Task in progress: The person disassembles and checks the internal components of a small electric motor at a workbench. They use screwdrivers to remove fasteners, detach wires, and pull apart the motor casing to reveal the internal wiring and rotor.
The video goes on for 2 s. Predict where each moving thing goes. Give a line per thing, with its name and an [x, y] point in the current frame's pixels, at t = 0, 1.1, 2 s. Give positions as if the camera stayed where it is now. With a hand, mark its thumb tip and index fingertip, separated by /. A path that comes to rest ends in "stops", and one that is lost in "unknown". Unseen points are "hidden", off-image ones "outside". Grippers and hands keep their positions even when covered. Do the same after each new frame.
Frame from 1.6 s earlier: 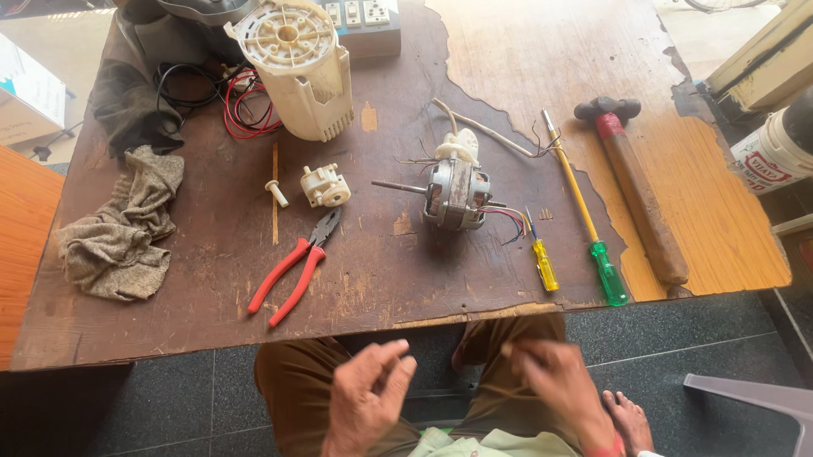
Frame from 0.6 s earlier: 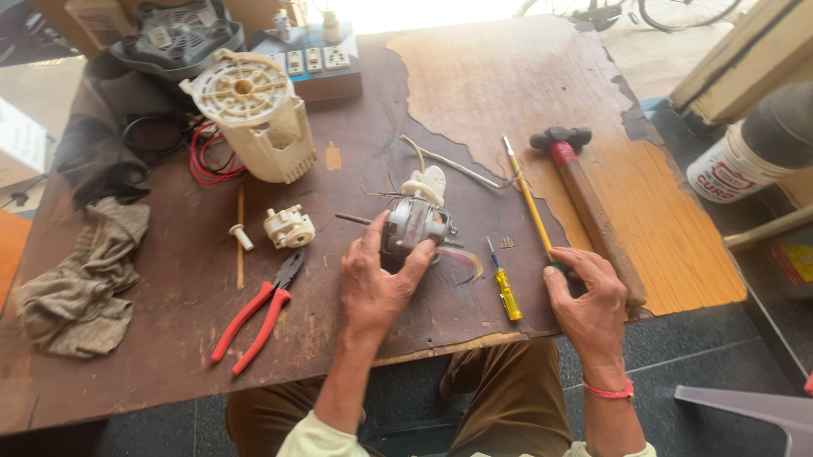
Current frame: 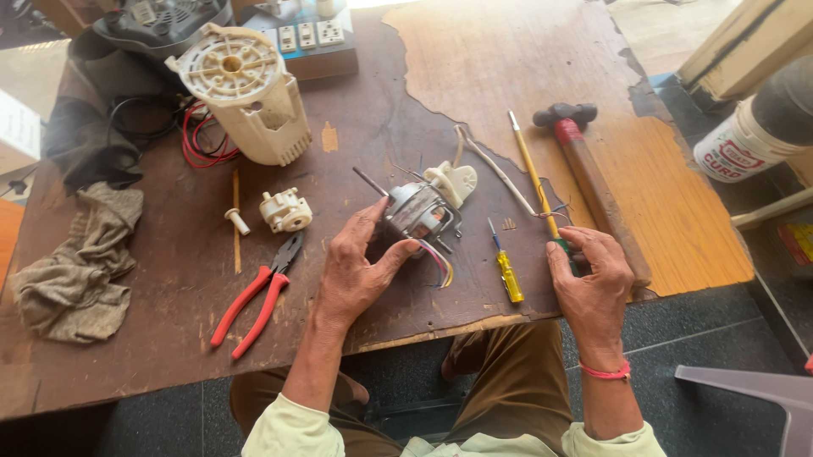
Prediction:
right hand: [555, 244]/[563, 228] [423, 244]/[419, 231] [553, 264]/[563, 249]

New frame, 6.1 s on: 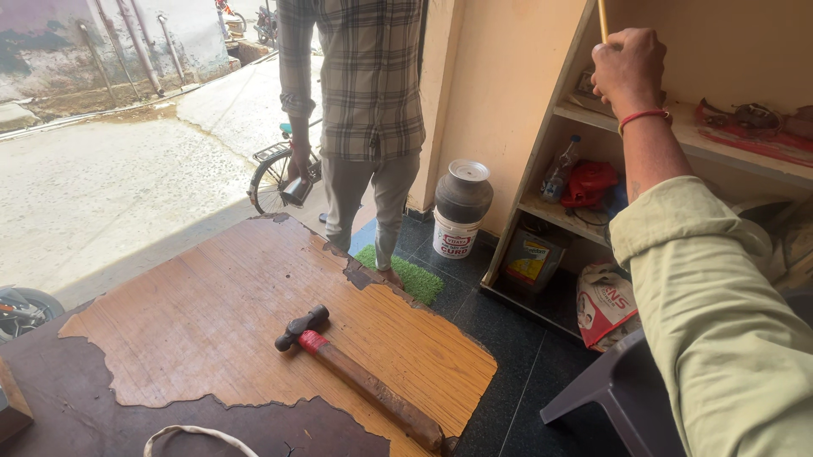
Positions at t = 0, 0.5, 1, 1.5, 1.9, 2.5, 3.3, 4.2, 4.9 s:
long yellow screwdriver with green handle: [603, 23] [595, 33] [422, 305] [529, 350] [387, 336] outside outside outside outside
right hand: [607, 49]/[596, 57] [597, 54]/[592, 48] [465, 389]/[455, 350] [489, 436]/[492, 400] [389, 419]/[397, 396] outside outside outside outside

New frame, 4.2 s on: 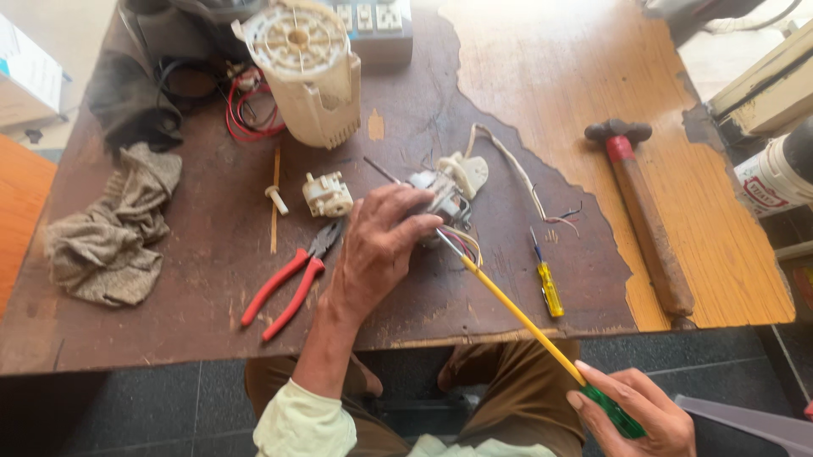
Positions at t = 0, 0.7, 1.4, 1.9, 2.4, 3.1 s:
long yellow screwdriver with green handle: [533, 330] [537, 325] [551, 317] [546, 326] [545, 331] [537, 326]
left hand: [420, 231]/[437, 221] [434, 235]/[438, 221] [429, 234]/[444, 224] [427, 234]/[452, 214] [430, 235]/[446, 223] [433, 235]/[437, 214]
right hand: [579, 403]/[584, 364] [621, 388]/[607, 374] [626, 392]/[627, 367] [616, 385]/[609, 368] [604, 394]/[596, 368] [591, 396]/[601, 358]

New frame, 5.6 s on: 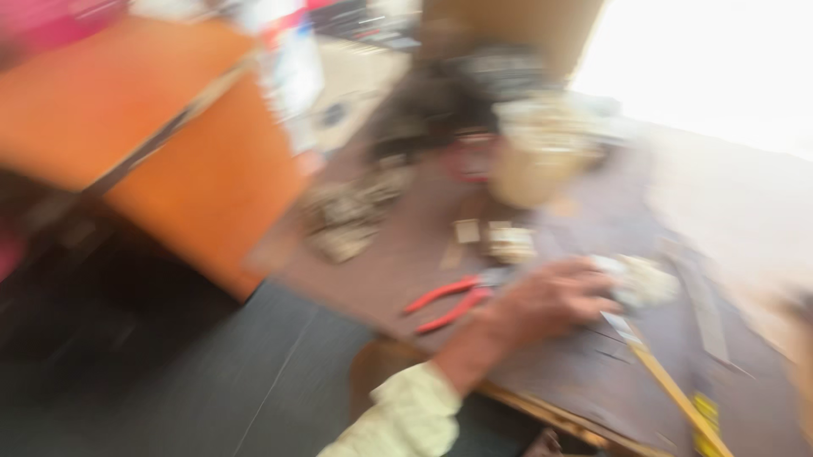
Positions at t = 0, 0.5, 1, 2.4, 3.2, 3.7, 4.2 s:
small electric motor with white bracket and wires: [607, 282] [634, 295] [628, 303] [640, 302] [614, 306] stops
long yellow screwdriver with green handle: hidden [679, 456] outside [664, 435] [673, 446] [668, 443] [685, 445]
left hand: [591, 304]/[620, 307] [590, 299]/[621, 296] [595, 313]/[612, 306] [642, 289]/[664, 272] [635, 290]/[665, 283] [644, 293]/[665, 286] [645, 292]/[660, 290]

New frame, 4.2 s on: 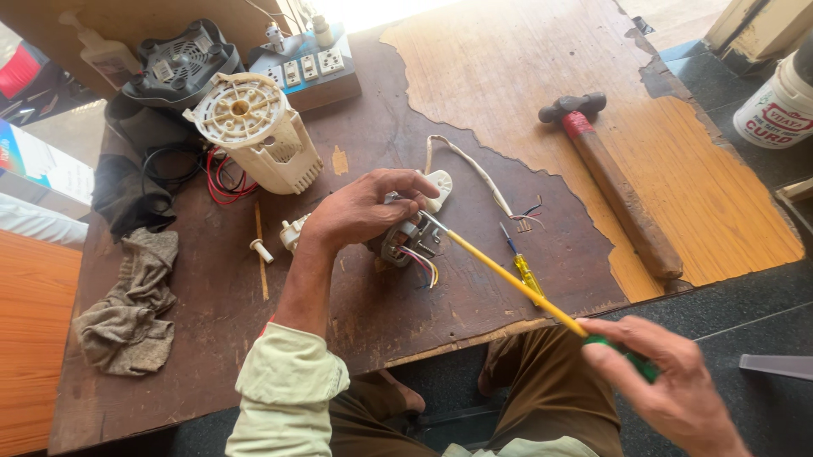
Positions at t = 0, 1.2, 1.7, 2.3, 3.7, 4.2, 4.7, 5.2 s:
long yellow screwdriver with green handle: [533, 296] [562, 251] [552, 264] [556, 269] [555, 259] [556, 259] [559, 261] [554, 265]
left hand: [421, 209]/[434, 196] [390, 199]/[397, 175] [384, 207]/[403, 188] [386, 214]/[406, 200] [412, 210]/[422, 208] [410, 215]/[419, 213] [411, 206]/[423, 198] [405, 201]/[413, 192]
right hand: [590, 356]/[583, 330] [645, 271]/[628, 270] [630, 296]/[631, 303] [622, 320]/[624, 304] [632, 282]/[618, 283] [633, 287]/[630, 280] [638, 301]/[631, 279] [632, 306]/[624, 286]

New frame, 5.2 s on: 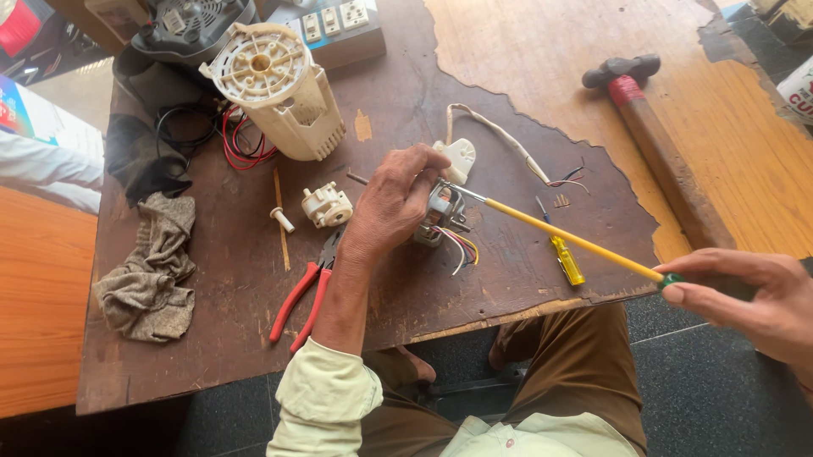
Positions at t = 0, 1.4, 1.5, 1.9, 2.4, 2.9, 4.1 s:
long yellow screwdriver with green handle: [587, 245] [589, 238] [591, 234] [596, 225] [596, 226] [602, 226] [596, 230]
left hand: [434, 173]/[443, 163] [413, 158]/[421, 138] [410, 164]/[419, 140] [404, 173]/[416, 144] [404, 171]/[414, 150] [403, 171]/[412, 158] [409, 172]/[424, 155]
right hand: [673, 291]/[664, 270] [667, 284]/[660, 275] [661, 288]/[669, 267] [671, 268]/[664, 252] [685, 256]/[678, 251] [680, 264]/[673, 250] [672, 270]/[666, 244]

